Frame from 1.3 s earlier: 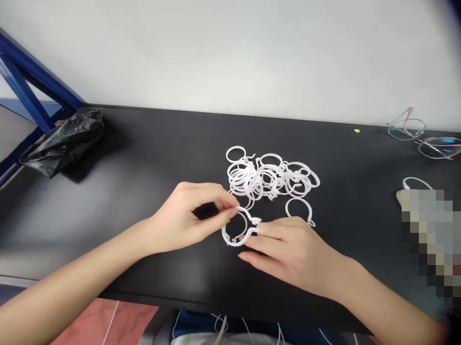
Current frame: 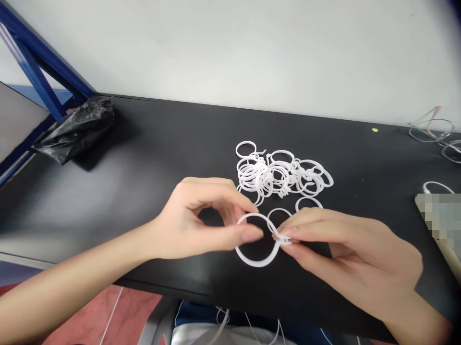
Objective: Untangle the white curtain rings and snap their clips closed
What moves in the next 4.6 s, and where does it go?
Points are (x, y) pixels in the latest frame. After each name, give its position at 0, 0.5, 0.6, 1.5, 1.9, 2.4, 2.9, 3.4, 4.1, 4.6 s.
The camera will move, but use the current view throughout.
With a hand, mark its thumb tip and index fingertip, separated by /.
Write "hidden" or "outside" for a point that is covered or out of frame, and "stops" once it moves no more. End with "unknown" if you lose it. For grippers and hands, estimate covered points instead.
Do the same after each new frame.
white curtain ring: (257, 240) (261, 224) (261, 224) (261, 229) (258, 231) (259, 229) (195, 152) (181, 148) stops
white curtain ring: (279, 221) (279, 221) (279, 221) (279, 221) (279, 221) (279, 221) (279, 221) (279, 221) (283, 225) (277, 250)
left hand: (260, 236)/(260, 221) (265, 252)/(270, 205) (266, 252)/(268, 205) (267, 259)/(271, 210) (265, 259)/(270, 214) (266, 256)/(268, 211) (206, 159)/(197, 151) (184, 154)/(173, 153) (243, 203)/(243, 207) (265, 255)/(280, 236)
right hand: (285, 240)/(282, 243) (290, 234)/(288, 234) (293, 234)/(287, 235) (300, 232)/(283, 240) (299, 234)/(282, 245) (300, 231)/(284, 240) (304, 194)/(303, 203) (294, 200)/(292, 200) (287, 211)/(287, 218) (276, 223)/(273, 228)

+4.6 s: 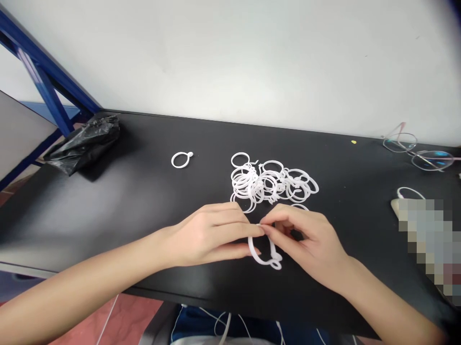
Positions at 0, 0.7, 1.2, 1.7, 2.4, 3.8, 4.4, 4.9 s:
white curtain ring: (262, 245) (251, 238) (250, 231) (248, 226) (245, 229) (244, 240) stops
left hand: (256, 254)/(268, 237) (259, 273)/(267, 213) (259, 249)/(262, 228) (260, 253)/(260, 215) (257, 253)/(255, 221) (255, 266)/(252, 233) (255, 270)/(253, 235) (256, 270)/(255, 232)
right hand: (265, 226)/(263, 231) (276, 236)/(267, 241) (276, 238)/(266, 227) (273, 234)/(263, 229) (276, 237)/(269, 241) (275, 248)/(273, 260) (275, 251)/(276, 266) (274, 249)/(271, 261)

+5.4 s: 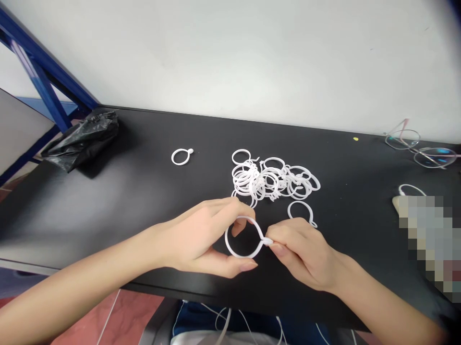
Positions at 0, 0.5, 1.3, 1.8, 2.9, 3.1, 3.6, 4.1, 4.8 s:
white curtain ring: (244, 237) (246, 236) (219, 197) (193, 173) (188, 171) stops
white curtain ring: (300, 213) (300, 213) hidden hidden (260, 220) (260, 218) (256, 225) (252, 227) (251, 230)
left hand: (257, 271)/(251, 231) (256, 262)/(258, 227) (223, 198)/(221, 191) (201, 176)/(195, 169) (231, 193)/(233, 192) (240, 214)/(248, 206) (254, 246)/(239, 228) (240, 245)/(238, 230) (250, 258)/(253, 214)
right hand: (275, 243)/(269, 253) (277, 243)/(272, 254) (277, 209)/(311, 225) (275, 221)/(298, 229) (270, 233)/(292, 248) (269, 236)/(305, 255) (268, 248)/(294, 282) (278, 225)/(273, 206) (274, 230)/(268, 230)

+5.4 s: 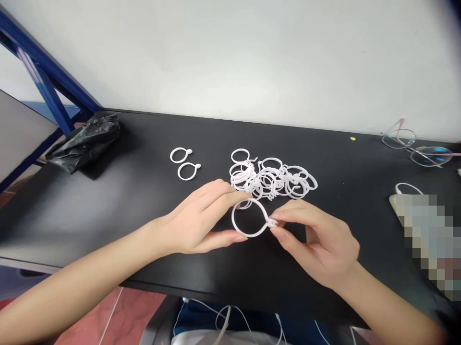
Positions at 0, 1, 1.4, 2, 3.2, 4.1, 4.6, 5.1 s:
white curtain ring: (250, 218) (249, 220) (248, 222) (248, 223) (250, 230) (244, 214) (203, 173) (206, 181)
left hand: (248, 241)/(253, 201) (247, 241)/(256, 207) (246, 245)/(258, 208) (246, 246)/(256, 209) (246, 256)/(257, 214) (240, 234)/(246, 198) (212, 176)/(197, 174) (217, 183)/(195, 184)
right hand: (276, 226)/(275, 225) (277, 230)/(270, 235) (277, 233)/(272, 240) (276, 235)/(272, 244) (281, 240)/(277, 252) (272, 245)/(280, 249) (272, 240)/(274, 244) (271, 242)/(271, 246)

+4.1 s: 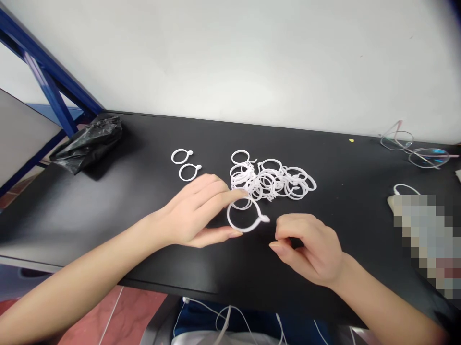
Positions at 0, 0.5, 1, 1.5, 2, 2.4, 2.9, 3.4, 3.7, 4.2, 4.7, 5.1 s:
white curtain ring: (244, 214) (204, 174) (207, 182) stops
white curtain ring: hidden (242, 198) (242, 198) (242, 198) (242, 198) (242, 198) (243, 199) (251, 204) (251, 207) (252, 207) (247, 195) (248, 197)
left hand: (240, 234)/(246, 199) (213, 177)/(198, 175) (218, 184)/(196, 185) (221, 185)/(197, 187) (221, 183)/(199, 180) (235, 203)/(247, 190) (241, 210)/(251, 201) (241, 207)/(240, 208) (241, 207)/(238, 210) (241, 208)/(243, 206) (236, 202)/(236, 201) (238, 205)/(236, 208)
right hand: (271, 244)/(279, 248) (271, 240)/(273, 244) (270, 241)/(271, 245) (268, 239)/(270, 243) (270, 239)/(270, 244) (269, 237)/(269, 245) (266, 234)/(267, 243) (264, 235)/(266, 244) (263, 234)/(265, 243) (260, 232)/(263, 241) (262, 215)/(251, 198) (259, 211)/(253, 207)

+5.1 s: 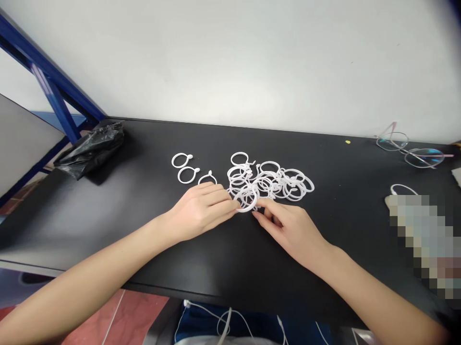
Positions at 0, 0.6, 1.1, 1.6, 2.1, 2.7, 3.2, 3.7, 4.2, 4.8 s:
white curtain ring: (246, 199) (248, 205) (247, 206) (243, 217) stops
left hand: (237, 207)/(235, 210) (236, 208)/(239, 210) (235, 207)/(240, 209) (237, 210)/(241, 210) (240, 213)/(242, 208) (246, 226)/(241, 209) (247, 231)/(237, 210) (247, 237)/(239, 212) (247, 236)/(244, 210) (245, 230)/(249, 209)
right hand: (258, 213)/(252, 209) (264, 209)/(266, 213) (265, 204)/(263, 207) (270, 200)/(262, 199) (272, 202)/(266, 201) (267, 217)/(257, 213) (264, 221)/(260, 208) (265, 223)/(257, 215) (266, 220)/(258, 219) (266, 222)/(255, 219)

